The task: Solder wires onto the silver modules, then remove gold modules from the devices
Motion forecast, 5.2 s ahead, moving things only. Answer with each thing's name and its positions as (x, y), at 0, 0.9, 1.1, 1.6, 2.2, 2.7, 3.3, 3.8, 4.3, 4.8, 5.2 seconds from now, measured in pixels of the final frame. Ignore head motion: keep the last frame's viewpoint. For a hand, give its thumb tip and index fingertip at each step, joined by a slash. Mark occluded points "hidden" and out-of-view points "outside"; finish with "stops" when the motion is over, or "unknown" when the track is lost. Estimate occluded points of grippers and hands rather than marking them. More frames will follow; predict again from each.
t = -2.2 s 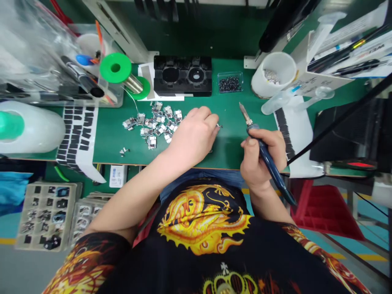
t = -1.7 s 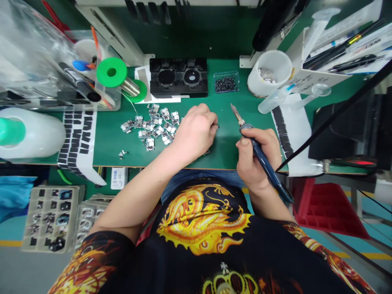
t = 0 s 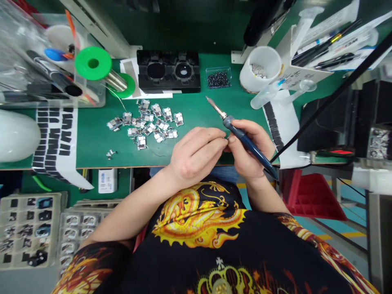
blue-handled soldering iron: (241, 137) (241, 134) (241, 133) (240, 135) (236, 136) (236, 138) (236, 170) (234, 170) (232, 174) (229, 179) (230, 179)
short wire with tiny connector: (227, 139) (225, 140) (223, 139) (223, 139) (215, 142) (204, 143) (192, 144) stops
left hand: (220, 148)/(230, 147) (218, 145)/(226, 144) (216, 146)/(225, 143) (217, 148)/(226, 145) (208, 151)/(216, 147) (197, 151)/(206, 147) (189, 152)/(195, 148) stops
right hand: (230, 137)/(232, 125) (227, 136)/(231, 122) (229, 134)/(231, 121) (224, 136)/(228, 123) (224, 136)/(226, 123) (224, 141)/(227, 125) (221, 167)/(218, 163) (220, 168)/(216, 167) unknown

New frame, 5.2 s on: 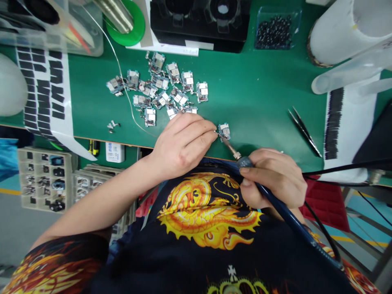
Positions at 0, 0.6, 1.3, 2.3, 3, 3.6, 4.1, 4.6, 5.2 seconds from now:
blue-handled soldering iron: (269, 196) (273, 195) (272, 196) (272, 195) (273, 197) (273, 196) (273, 198) (296, 191) (346, 110)
right hand: (241, 177)/(241, 179) (246, 176)/(245, 178) (246, 173)/(241, 176) (245, 175)/(241, 177) (246, 174)/(243, 177) (245, 174)/(242, 177) (245, 175)/(243, 178) (271, 177)/(271, 177) (330, 87)/(350, 53)

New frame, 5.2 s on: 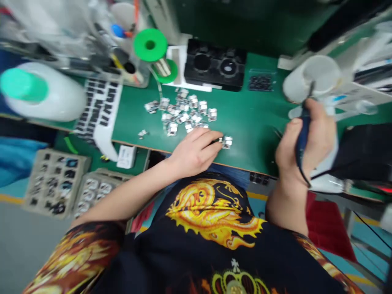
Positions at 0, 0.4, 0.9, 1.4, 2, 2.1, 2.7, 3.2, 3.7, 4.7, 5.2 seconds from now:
blue-handled soldering iron: (303, 131) (286, 153) (264, 183) (261, 185) (255, 186) (254, 186) (253, 186) (254, 187) (254, 186) (258, 185) (259, 184)
solder wire strand: (160, 91) (160, 91) (163, 134) (177, 126) (177, 120) (176, 120) (176, 119) (176, 119) (176, 119) (177, 118) (171, 114)
left hand: (216, 150)/(223, 147) (208, 154)/(213, 149) (193, 167)/(199, 164) (214, 154)/(216, 154) (214, 152)/(217, 152) stops

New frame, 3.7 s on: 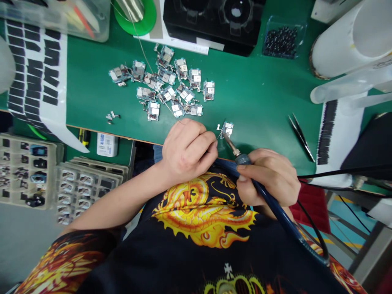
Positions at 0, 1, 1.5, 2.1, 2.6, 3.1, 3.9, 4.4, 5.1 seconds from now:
blue-handled soldering iron: (266, 194) (271, 194) (274, 195) (277, 195) (268, 195) (265, 195) (268, 195) (266, 196) (269, 198)
solder wire strand: (160, 96) (161, 96) (151, 88) (158, 92) (160, 90) stops

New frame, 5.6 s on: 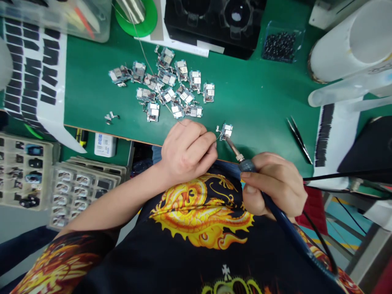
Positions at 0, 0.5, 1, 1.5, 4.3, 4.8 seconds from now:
silver module: (227, 131) (227, 131) (227, 131) (227, 131) (225, 135) (222, 146)
solder wire strand: (159, 90) (158, 90) (159, 89) (159, 90) (127, 43) (127, 43)
left hand: (211, 144)/(216, 143) (212, 144)/(216, 142) (212, 143)/(217, 141) (212, 143)/(217, 142) (234, 144)/(247, 132) (221, 157)/(243, 148)
right hand: (246, 184)/(241, 182) (241, 177)/(236, 176) stops

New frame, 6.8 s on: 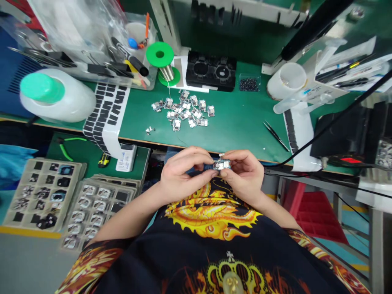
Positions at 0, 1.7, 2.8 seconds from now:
silver module: (222, 164) (214, 98) (217, 107)
left hand: (217, 173)/(216, 166) (170, 267)/(196, 261) (226, 166)/(220, 169)
right hand: (219, 172)/(225, 159) (215, 98)/(214, 92) (216, 116)/(208, 103)

